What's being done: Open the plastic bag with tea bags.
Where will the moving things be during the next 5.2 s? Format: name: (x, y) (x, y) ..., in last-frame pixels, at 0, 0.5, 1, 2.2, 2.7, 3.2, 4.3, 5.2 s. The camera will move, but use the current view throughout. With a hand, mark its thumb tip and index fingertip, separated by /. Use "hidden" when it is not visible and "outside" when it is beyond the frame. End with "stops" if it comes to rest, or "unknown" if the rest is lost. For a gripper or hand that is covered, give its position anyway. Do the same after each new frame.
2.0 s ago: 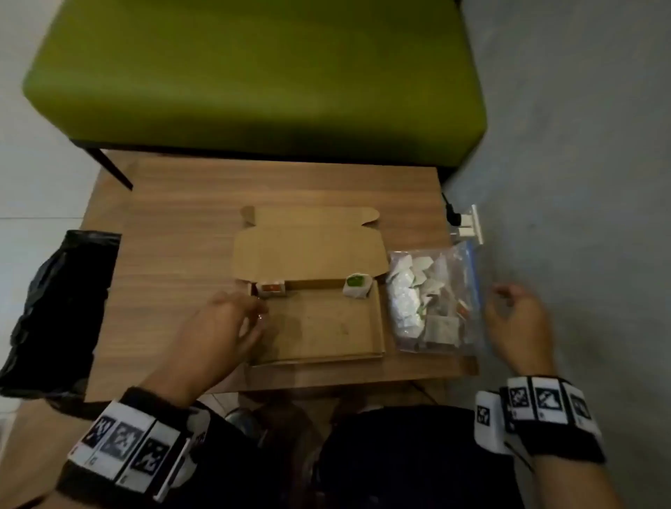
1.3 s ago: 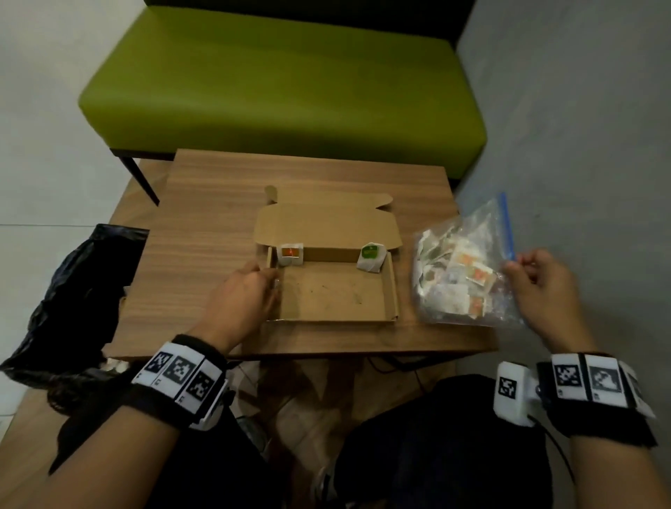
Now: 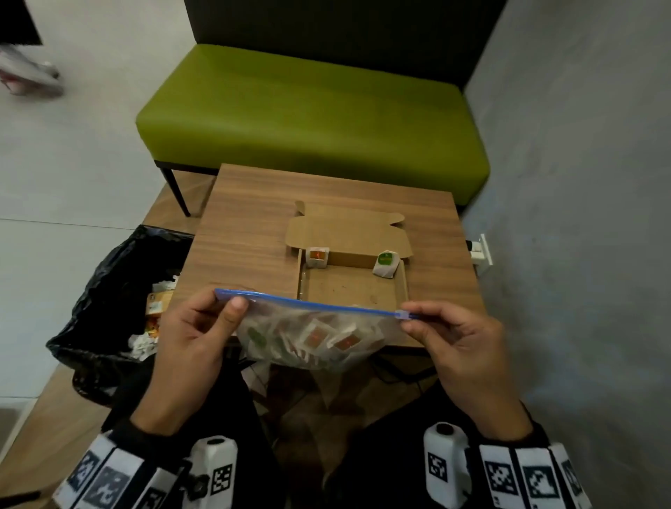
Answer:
clear zip bag of tea bags: (312, 332) (335, 397) (333, 372) (319, 402) (314, 411) (315, 426) (332, 400) (339, 382)
left hand: (242, 298)/(255, 292) (365, 368)/(362, 346) (303, 352)/(304, 346) (338, 382)/(314, 388) (297, 352)/(310, 385) (312, 357)/(316, 388) (288, 368)/(287, 388) (284, 355)/(289, 366)
right hand: (402, 326)/(403, 311) (358, 351)/(361, 343) (409, 350)/(409, 354) (341, 358)/(338, 369) (356, 390)/(352, 334) (336, 379)/(338, 371) (368, 374)/(361, 398) (388, 362)/(361, 371)

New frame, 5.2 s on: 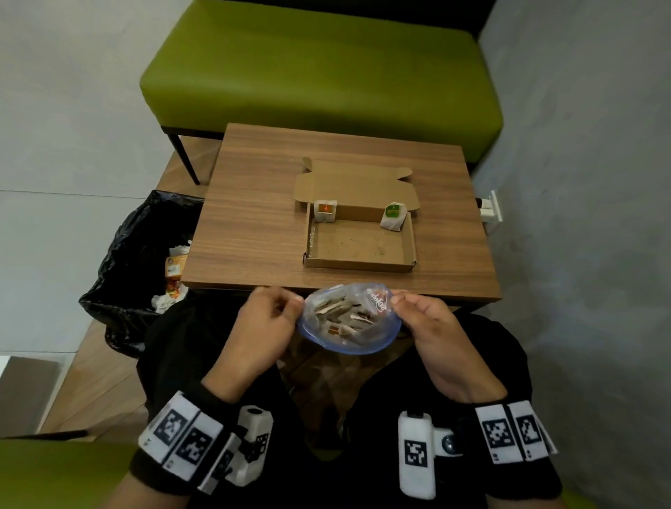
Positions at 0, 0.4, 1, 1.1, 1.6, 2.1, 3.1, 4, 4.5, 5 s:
clear zip bag of tea bags: (348, 318) (353, 338) (330, 329) (331, 340) (340, 314) (349, 325) (324, 340) (350, 312) (349, 306) (351, 318)
left hand: (297, 294)/(302, 304) (351, 284)/(349, 294) (322, 272)/(322, 290) (346, 290)/(341, 278) (331, 264)/(325, 288) (346, 286)/(348, 259) (308, 275)/(307, 310) (354, 271)/(349, 268) (334, 254)/(340, 290) (340, 261)/(335, 251)
right hand: (394, 297)/(369, 305) (376, 277)/(351, 286) (355, 275)/(343, 285) (351, 276)/(339, 287) (368, 295)/(358, 303) (377, 291)/(354, 301) (375, 276)/(368, 280) (369, 270)/(357, 284) (363, 281)/(370, 267) (376, 274)/(368, 288)

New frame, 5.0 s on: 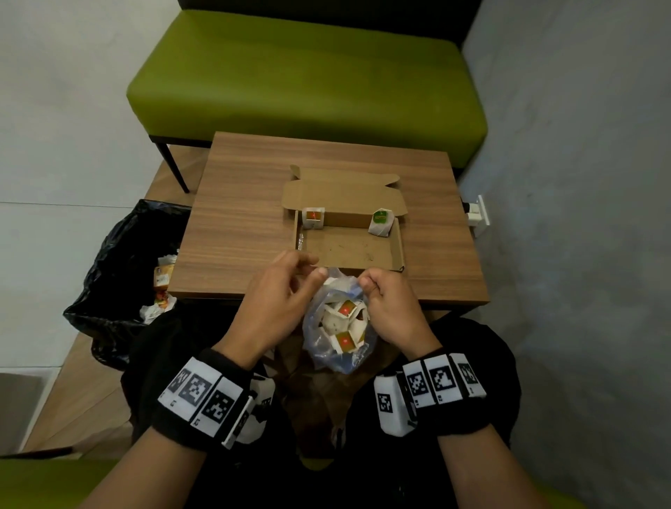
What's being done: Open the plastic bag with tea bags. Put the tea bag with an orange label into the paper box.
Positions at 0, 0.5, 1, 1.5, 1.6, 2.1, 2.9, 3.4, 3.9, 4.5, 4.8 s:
clear zip bag of tea bags: (339, 325) (336, 315) (341, 317) (341, 331) (339, 326) (330, 302) (258, 270) (236, 233) (240, 230) (246, 213) (248, 208)
left hand: (326, 268)/(321, 258) (327, 270)/(330, 275) (314, 269)/(319, 289) (342, 277)/(337, 286) (331, 270)/(327, 286) (300, 257)/(307, 288) (231, 226)/(228, 262) (211, 199)/(209, 226) (218, 198)/(223, 219) (213, 186)/(218, 216) (215, 184)/(223, 212)
right hand: (363, 281)/(355, 295) (349, 285)/(357, 271) (367, 275)/(348, 289) (354, 273)/(339, 293) (350, 272)/(352, 272) (363, 270)/(352, 276) (302, 225)/(298, 215) (255, 225)/(250, 200) (259, 231)/(254, 222) (268, 182)/(276, 188) (277, 179)/(288, 192)

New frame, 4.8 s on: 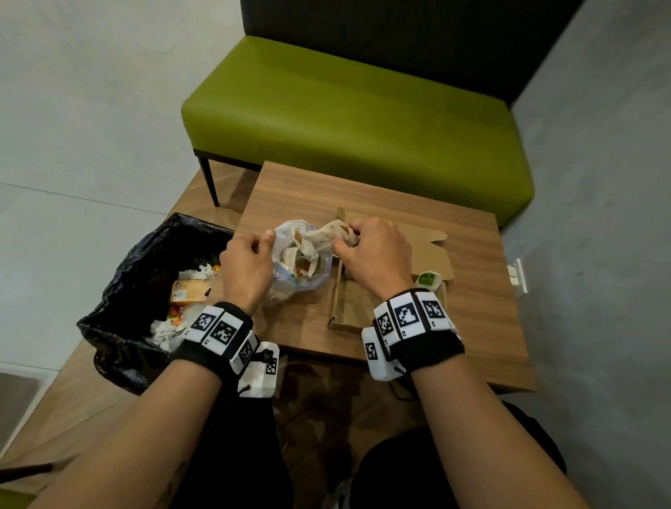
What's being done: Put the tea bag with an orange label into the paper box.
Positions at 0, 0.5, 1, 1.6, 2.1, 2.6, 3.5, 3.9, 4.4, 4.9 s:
tea bag with orange label: (331, 234) (349, 263) (356, 284) (376, 286) (381, 279) (383, 282) (359, 271) (365, 268) (365, 268) hidden
tea bag with orange label: hidden hidden hidden hidden (358, 274) (337, 267) (328, 271) (347, 277) (384, 269) (357, 278)
tea bag with orange label: hidden hidden hidden hidden hidden (345, 288) (333, 292) (350, 297) (326, 285) (332, 294)
left hand: (267, 227)/(269, 254) (277, 245)/(259, 237) (323, 296)/(321, 269) (368, 298)/(377, 279) (362, 286)/(371, 281) (336, 272)/(347, 274) (326, 277)/(335, 281) (345, 280)/(352, 282) (323, 274)/(333, 276) (328, 280)/(337, 278)
right hand: (336, 235)/(347, 251) (347, 264)/(353, 273) (351, 289)/(355, 294) (389, 283)/(373, 295) (374, 292)/(389, 277) (384, 284)/(386, 281) (359, 278)/(368, 280) (360, 272)/(359, 280) (388, 267)/(390, 262) (357, 272)/(361, 270)

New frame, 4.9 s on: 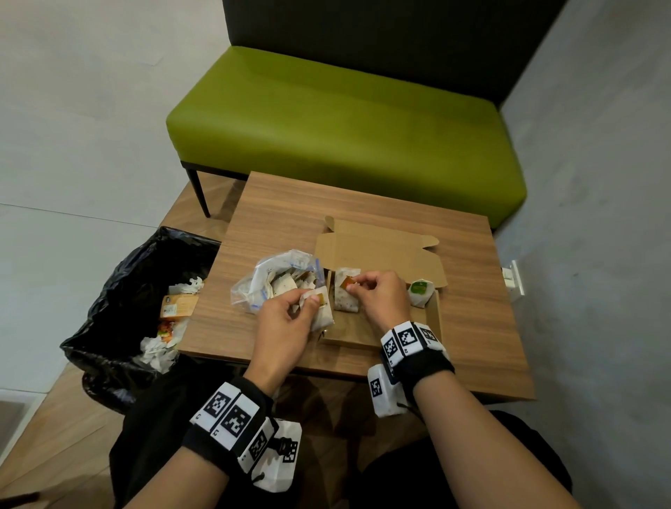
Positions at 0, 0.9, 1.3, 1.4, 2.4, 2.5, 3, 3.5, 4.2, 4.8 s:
tea bag with orange label: (319, 309) (336, 307) (348, 297) (353, 291) (341, 291) stops
tea bag with orange label: hidden hidden hidden hidden hidden hidden hidden (296, 293) (302, 286) (362, 294)
left hand: (314, 295)/(324, 291) (335, 296)/(330, 287) (335, 298)/(337, 297) (333, 298)/(333, 299) (336, 328)/(340, 327) (336, 330)/(340, 328) (302, 295)/(293, 281) (281, 296)/(273, 293) (300, 281)/(302, 280) (337, 323)/(340, 313)
right hand: (347, 283)/(351, 281) (344, 292)/(343, 294) (350, 298)/(352, 297) (359, 291)/(359, 291) (347, 303)/(354, 290) (343, 302)/(347, 289) (360, 289)/(363, 276) (307, 291)/(298, 278) (311, 291)/(307, 277) (364, 293)/(364, 297)

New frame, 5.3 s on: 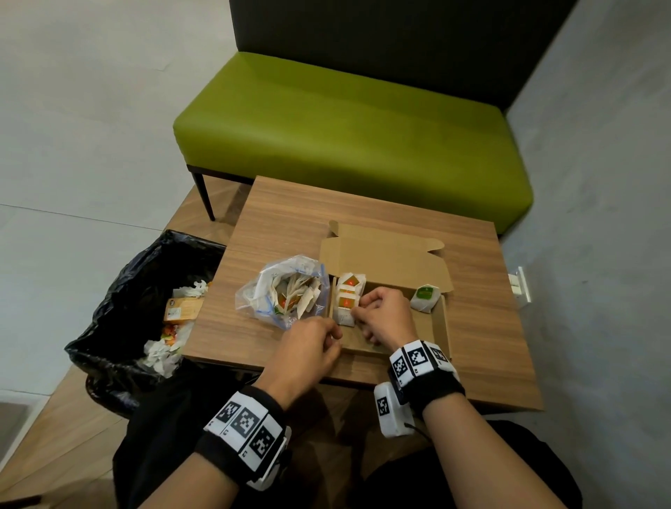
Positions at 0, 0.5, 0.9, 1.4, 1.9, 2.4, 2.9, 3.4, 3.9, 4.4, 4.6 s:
tea bag with orange label: hidden hidden hidden hidden (304, 291) (353, 316) (346, 317) stops
left hand: (343, 338)/(347, 331) (345, 340)/(348, 333) (345, 341)/(347, 334) (312, 305)/(299, 300) (301, 296)/(296, 294) (343, 337)/(340, 327) (343, 341)/(342, 328) (342, 342)/(342, 333) (340, 332)/(339, 328) (288, 297)/(285, 304) (290, 293)/(285, 300)
right hand: (351, 308)/(360, 306) (351, 312)/(359, 311) (357, 307)/(362, 294) (346, 295)/(342, 292) (306, 294)/(302, 287) (358, 312)/(358, 317) (348, 313)/(363, 309) (341, 330)/(358, 323) (341, 324)/(365, 326) (344, 313)/(364, 320) (343, 304)/(353, 306)

